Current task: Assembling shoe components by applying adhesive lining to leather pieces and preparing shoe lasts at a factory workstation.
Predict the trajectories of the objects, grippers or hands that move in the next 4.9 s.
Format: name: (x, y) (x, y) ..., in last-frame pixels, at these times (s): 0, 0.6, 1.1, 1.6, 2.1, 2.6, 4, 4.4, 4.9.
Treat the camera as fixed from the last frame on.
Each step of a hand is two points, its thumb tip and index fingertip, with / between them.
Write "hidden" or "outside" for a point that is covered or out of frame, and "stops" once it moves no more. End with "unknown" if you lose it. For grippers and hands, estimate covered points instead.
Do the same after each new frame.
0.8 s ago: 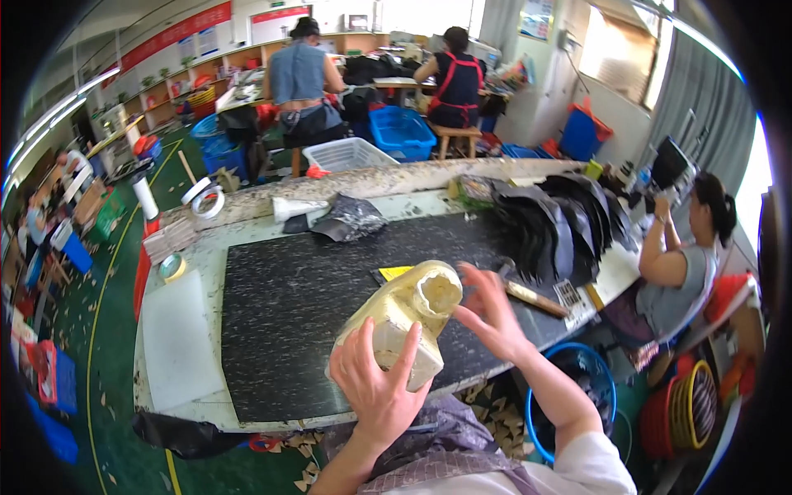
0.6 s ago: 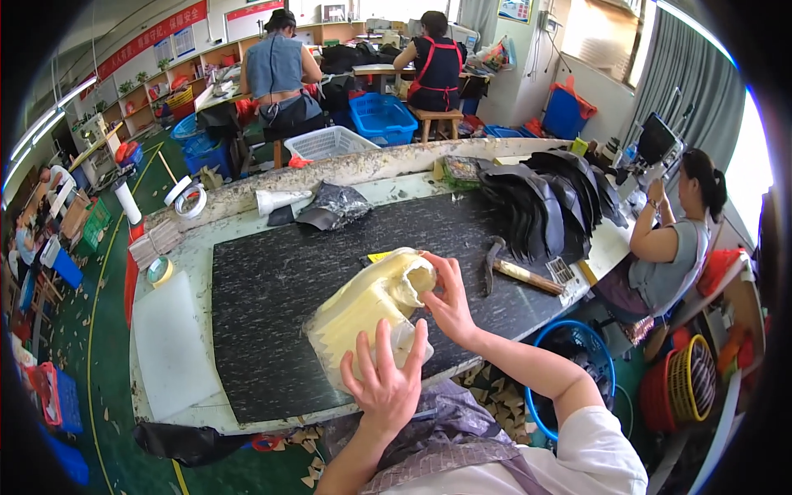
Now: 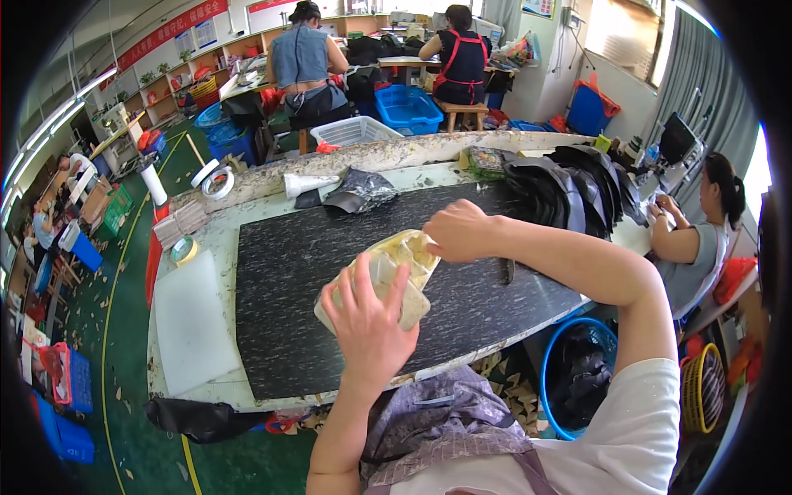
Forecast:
cream-colored shoe last mold: (384, 278) (363, 271) (352, 271) (354, 268) (345, 273) (341, 282) (348, 291) (353, 296) (351, 312)
left hand: (407, 315)/(405, 267) (383, 302)/(361, 252) (370, 294)/(340, 250) (374, 293)/(344, 249) (359, 304)/(329, 259) (352, 308)/(322, 263) (356, 328)/(328, 277) (355, 336)/(333, 284) (336, 353)/(325, 297)
right hand: (436, 253)/(443, 241) (408, 233)/(407, 227) (384, 222)/(381, 218) (393, 232)/(375, 222) (370, 228)/(367, 222) (361, 234)/(335, 226) (384, 249)/(362, 234) (386, 250)/(376, 246) (383, 289)/(380, 276)

